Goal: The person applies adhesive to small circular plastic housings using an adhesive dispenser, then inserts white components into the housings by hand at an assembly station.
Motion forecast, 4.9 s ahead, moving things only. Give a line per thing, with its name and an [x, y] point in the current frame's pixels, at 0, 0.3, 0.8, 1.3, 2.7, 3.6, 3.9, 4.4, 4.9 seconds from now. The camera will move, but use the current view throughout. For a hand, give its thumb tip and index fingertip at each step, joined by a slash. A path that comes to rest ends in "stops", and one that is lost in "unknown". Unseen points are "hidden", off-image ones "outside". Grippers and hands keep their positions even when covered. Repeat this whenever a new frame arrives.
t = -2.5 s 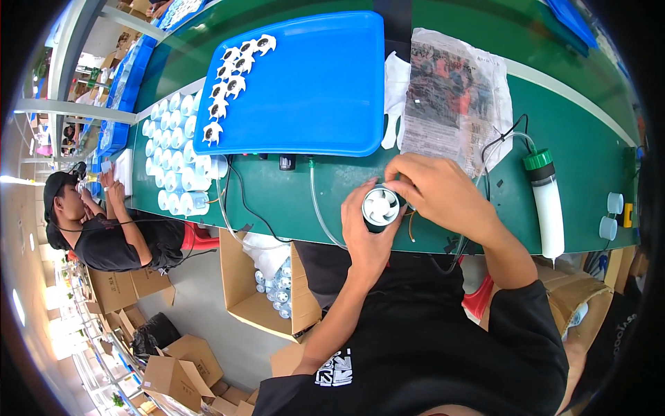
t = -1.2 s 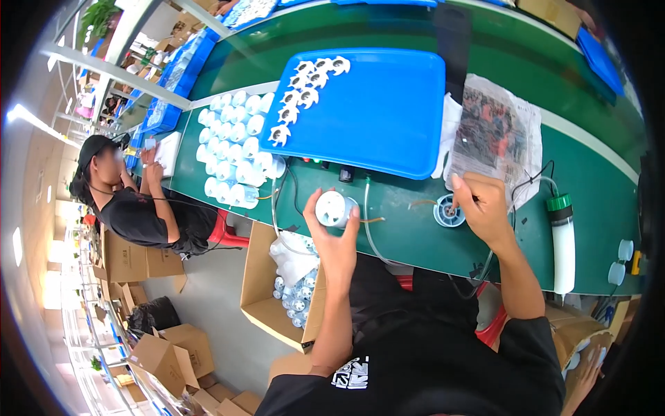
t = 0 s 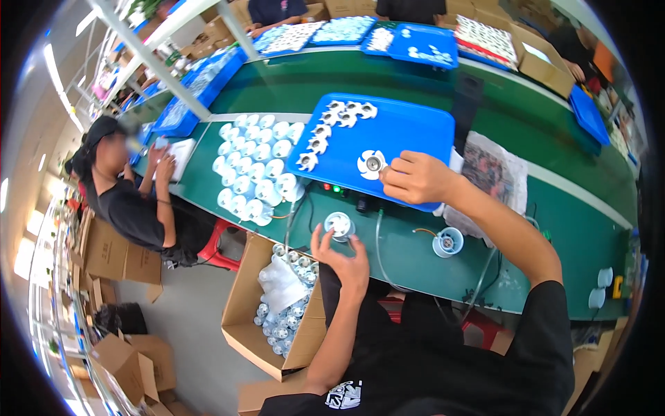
light blue housing with white fan fitted: [339, 226] [339, 226] [339, 226] [339, 226] [339, 226] [339, 226] [330, 223] [199, 182] hidden
light blue round housing with wire: [448, 242] [448, 242] [446, 247] [445, 246] [423, 271] [339, 247] [333, 254] [204, 197] hidden
white plastic fan impeller: [372, 164] [450, 183] [448, 243] [450, 240] [422, 271] [338, 245] hidden hidden hidden
left hand: [355, 240]/[333, 231] [438, 267]/[417, 234] [445, 263]/[435, 232] [445, 263]/[435, 232] [426, 285]/[409, 256] [332, 244]/[333, 227] [321, 240]/[319, 228] [198, 195]/[194, 187] [192, 172]/[188, 161]
right hand: [393, 184]/[395, 184] [464, 183]/[463, 185] [451, 235]/[456, 231] [455, 240]/[460, 230] [469, 206]/[476, 223] [471, 205]/[475, 222] [470, 200]/[472, 220] [471, 209]/[475, 225] [456, 220]/[468, 230]

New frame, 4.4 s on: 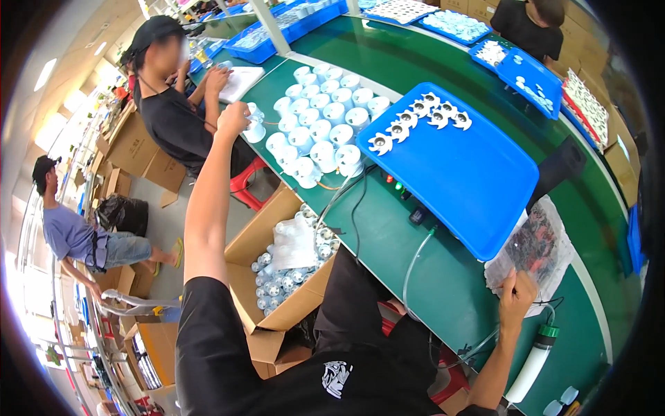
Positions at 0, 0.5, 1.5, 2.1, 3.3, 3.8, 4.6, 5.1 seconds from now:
bunch of three light blue housings: hidden hidden [571, 394] [571, 394] [584, 298] [461, 293] [463, 293] [455, 290]
white adhesive dispenser with green cap: [532, 364] [532, 364] [532, 364] [532, 364] [532, 364] [532, 364] [580, 342] [528, 287]
left hand: [248, 126]/[247, 117] [250, 101]/[250, 88] [449, 269]/[436, 293] [456, 286]/[442, 303] [453, 288]/[451, 291] [452, 318]/[445, 268] [447, 314]/[449, 270] [451, 310]/[447, 280]
right hand: [512, 271]/[507, 287] [494, 274]/[499, 289] [537, 257]/[540, 269] [557, 414]/[574, 391] [587, 312]/[591, 296] [492, 304]/[501, 296] [602, 358]/[615, 305] [583, 283]/[556, 240]

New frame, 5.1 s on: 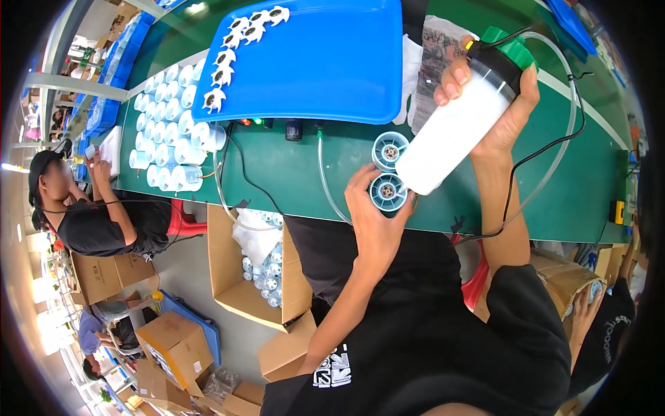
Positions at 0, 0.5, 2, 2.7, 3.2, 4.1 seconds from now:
white adhesive dispenser with green cap: [464, 116] [454, 126] [455, 128] [455, 130] [453, 130] [467, 105]
right hand: [539, 71]/[460, 42] [537, 98]/[440, 52] [544, 110]/[440, 53] [544, 109]/[442, 55] [547, 108]/[452, 55] [554, 95]/[491, 47]

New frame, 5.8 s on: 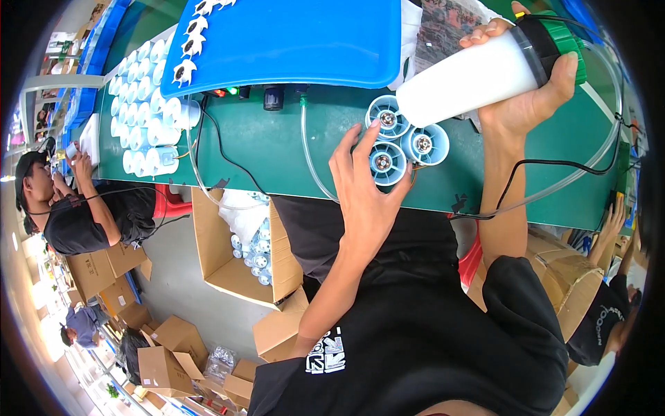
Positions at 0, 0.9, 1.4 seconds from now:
white adhesive dispenser with green cap: [481, 75] [481, 76] [534, 98]
right hand: [574, 75]/[506, 7] [579, 86]/[512, 15] [620, 123]/[562, 34]

